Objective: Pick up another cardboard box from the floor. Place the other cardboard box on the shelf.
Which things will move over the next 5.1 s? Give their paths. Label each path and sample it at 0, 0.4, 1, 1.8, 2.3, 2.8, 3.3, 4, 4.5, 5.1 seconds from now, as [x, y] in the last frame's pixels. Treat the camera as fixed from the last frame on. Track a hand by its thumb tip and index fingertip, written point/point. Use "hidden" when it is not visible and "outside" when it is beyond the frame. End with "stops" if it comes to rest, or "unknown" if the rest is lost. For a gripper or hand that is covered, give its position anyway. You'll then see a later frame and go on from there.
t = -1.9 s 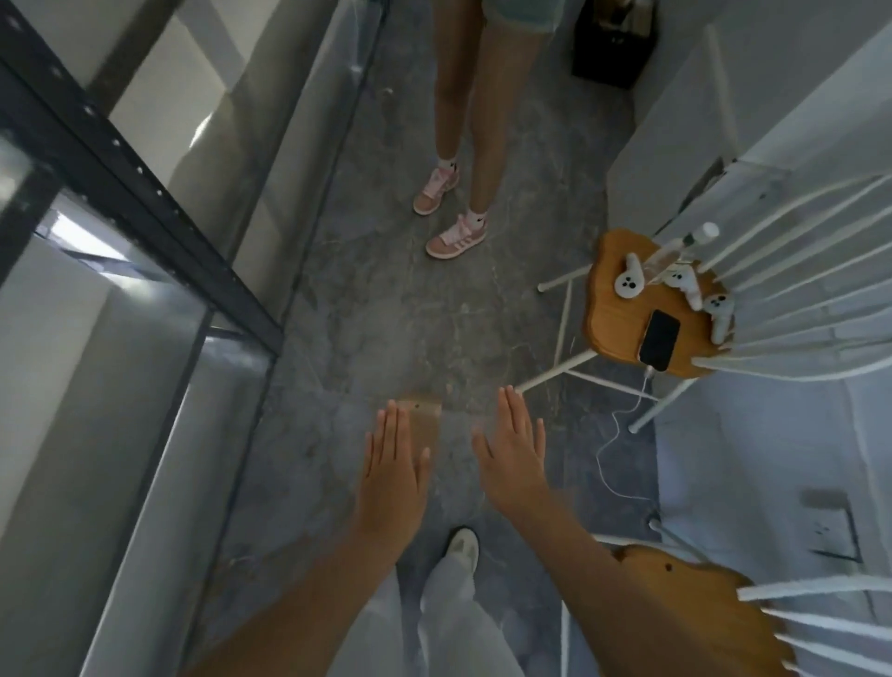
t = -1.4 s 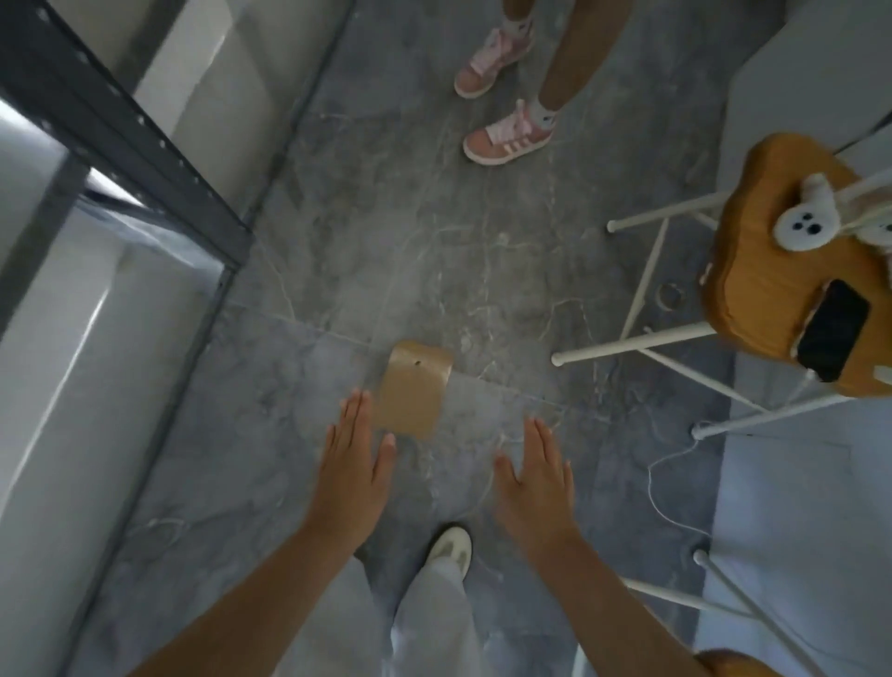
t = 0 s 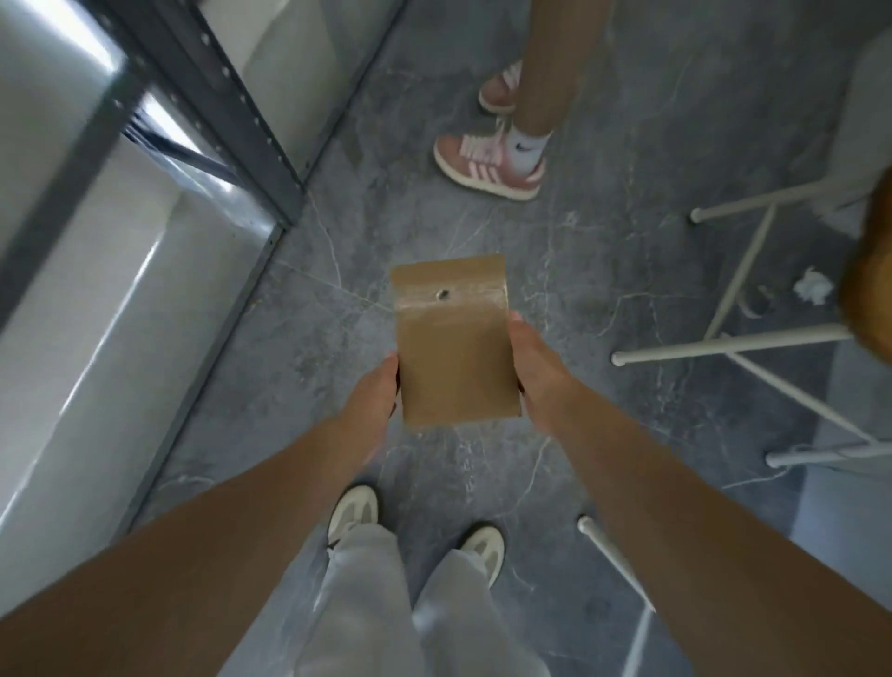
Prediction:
brown cardboard box with green note: [454, 341] [403, 302] hidden hidden hidden hidden hidden hidden hidden hidden
left hand: [388, 353]/[394, 365] [190, 321]/[262, 337] unknown
right hand: [515, 308]/[498, 322] [562, 233]/[500, 264] unknown

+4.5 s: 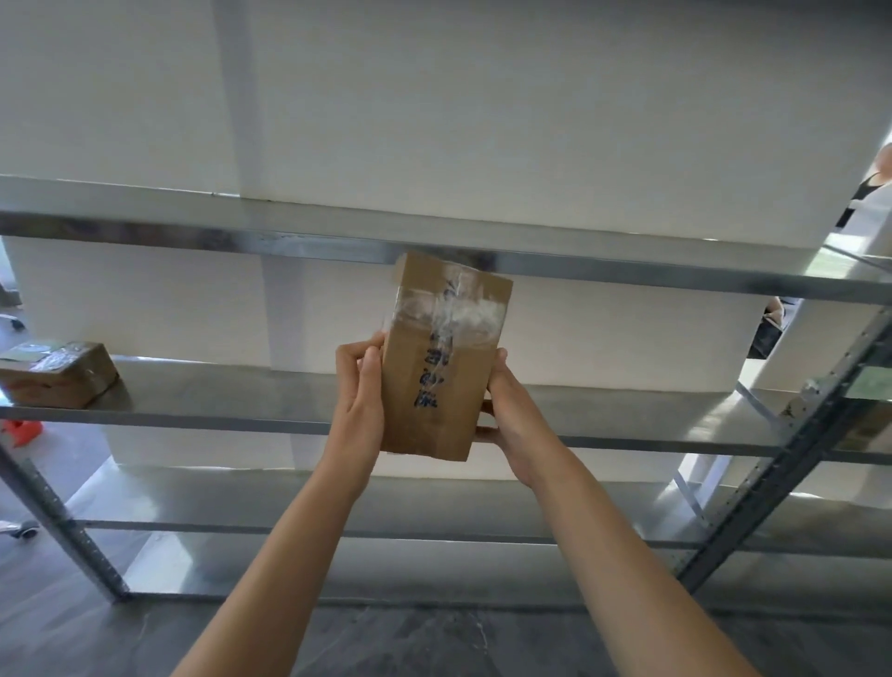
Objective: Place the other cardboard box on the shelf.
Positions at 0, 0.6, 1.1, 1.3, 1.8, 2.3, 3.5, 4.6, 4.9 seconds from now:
brown cardboard box with green note: [440, 356] [438, 340] [435, 357] [431, 349] [443, 355] [446, 366] [472, 371] [493, 338] [475, 338]
left hand: [368, 345]/[388, 346] [381, 346]/[400, 340] [392, 377]/[405, 381] [382, 364]/[395, 369] [387, 360]/[394, 336] [423, 366]/[384, 350] [378, 398]/[367, 360] [436, 416]/[420, 357] [388, 381]/[415, 378]
right hand: [495, 341]/[454, 349] [486, 344]/[475, 335] [494, 352]/[477, 364] [489, 348]/[469, 360] [485, 343]/[464, 347] [511, 356]/[479, 345] [603, 349]/[552, 339] [584, 307]/[579, 298] [557, 317]/[550, 286]

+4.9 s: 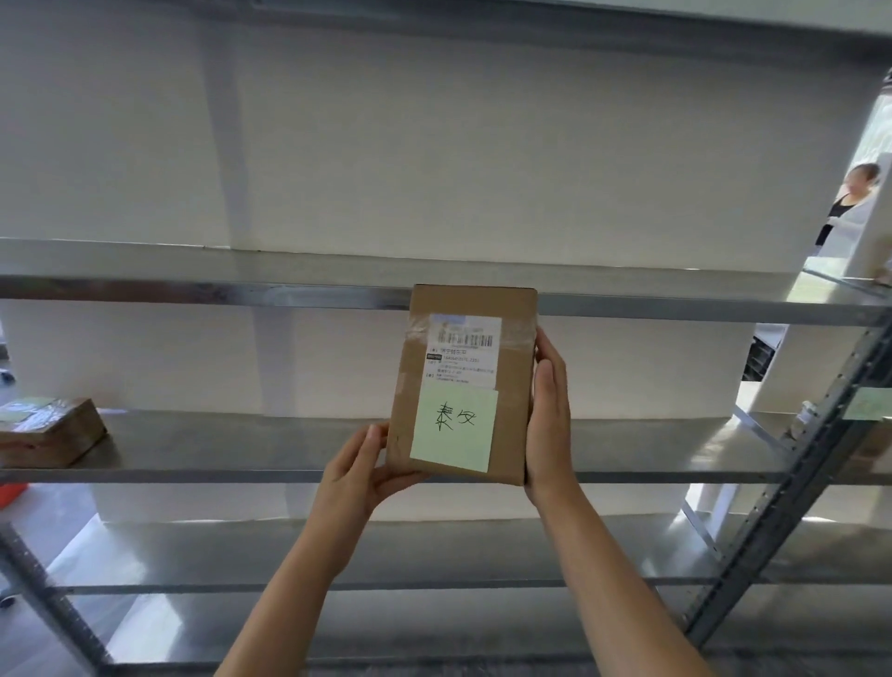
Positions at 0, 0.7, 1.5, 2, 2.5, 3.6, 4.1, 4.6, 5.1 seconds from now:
brown cardboard box with green note: [464, 384] [458, 388] [361, 452] [69, 542] outside outside outside outside outside
left hand: [377, 433]/[406, 427] [387, 424]/[397, 413] [272, 509]/[284, 474] outside unknown
right hand: [544, 361]/[536, 329] [532, 370]/[521, 339] [441, 408]/[418, 374] [202, 444]/[168, 399] outside outside outside outside outside

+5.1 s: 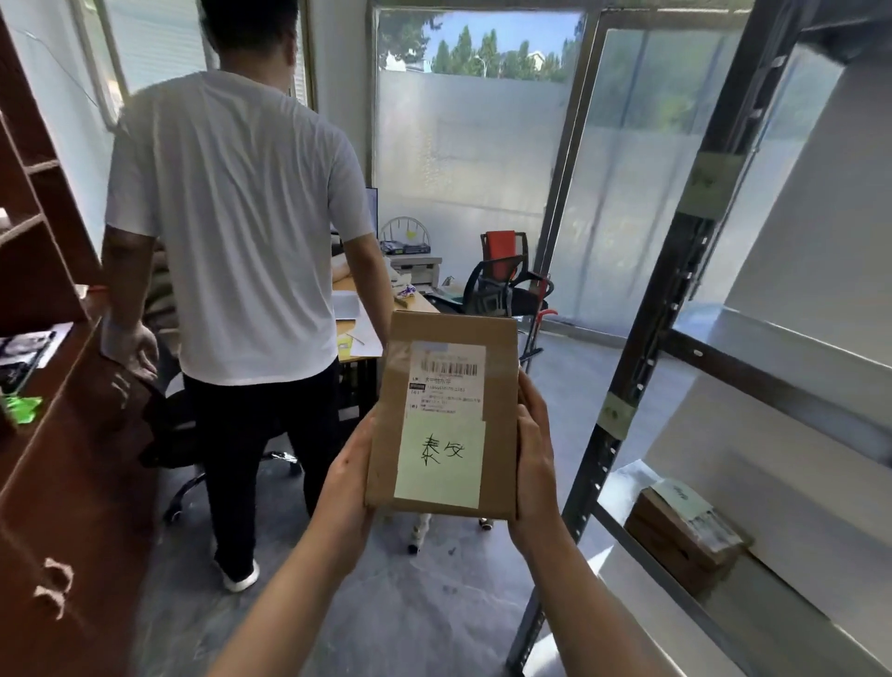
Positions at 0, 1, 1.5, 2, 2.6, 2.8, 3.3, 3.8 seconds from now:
brown cardboard box with green note: [445, 415] [468, 334] [530, 323] [569, 289] [573, 300] [570, 301] [646, 300] [746, 285]
left hand: [379, 420]/[399, 403] [421, 330]/[445, 325] [481, 320]/[506, 313] [533, 290]/[563, 290] [535, 286]/[559, 295] [525, 284]/[554, 301] [582, 269]/[604, 262] [668, 288]/[704, 266]
right hand: [516, 407]/[510, 372] [522, 334]/[525, 309] [584, 321]/[592, 296] [557, 295]/[648, 270] [580, 288]/[647, 271] [590, 280]/[648, 270] [706, 323]/[731, 302] [847, 300]/[868, 258]

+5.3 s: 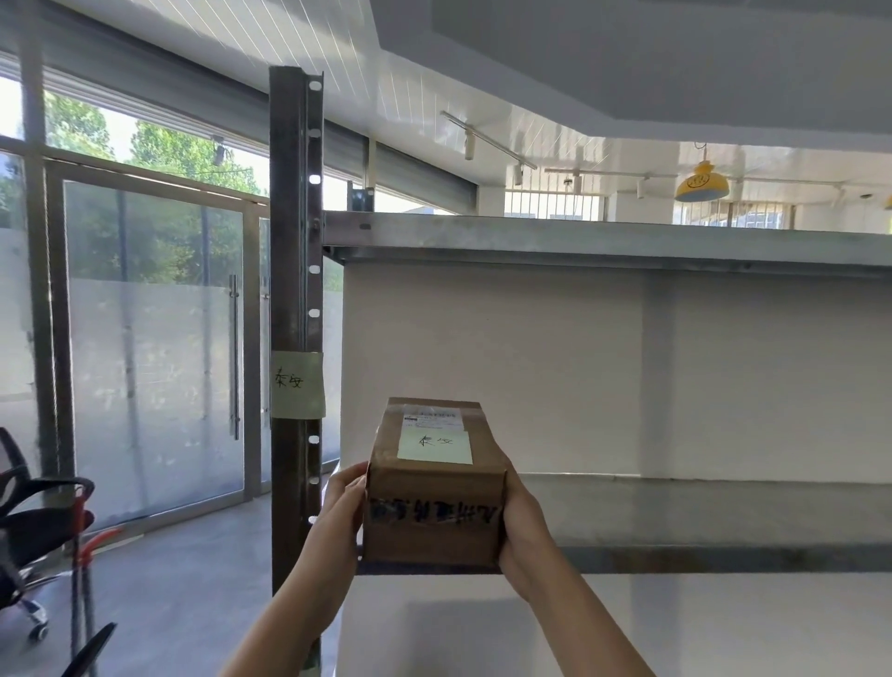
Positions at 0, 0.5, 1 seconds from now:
left hand: [365, 476]/[380, 463] [374, 472]/[407, 473] [370, 462]/[401, 469]
right hand: [494, 445]/[461, 446] [484, 454]/[456, 459] [487, 459]/[457, 465]

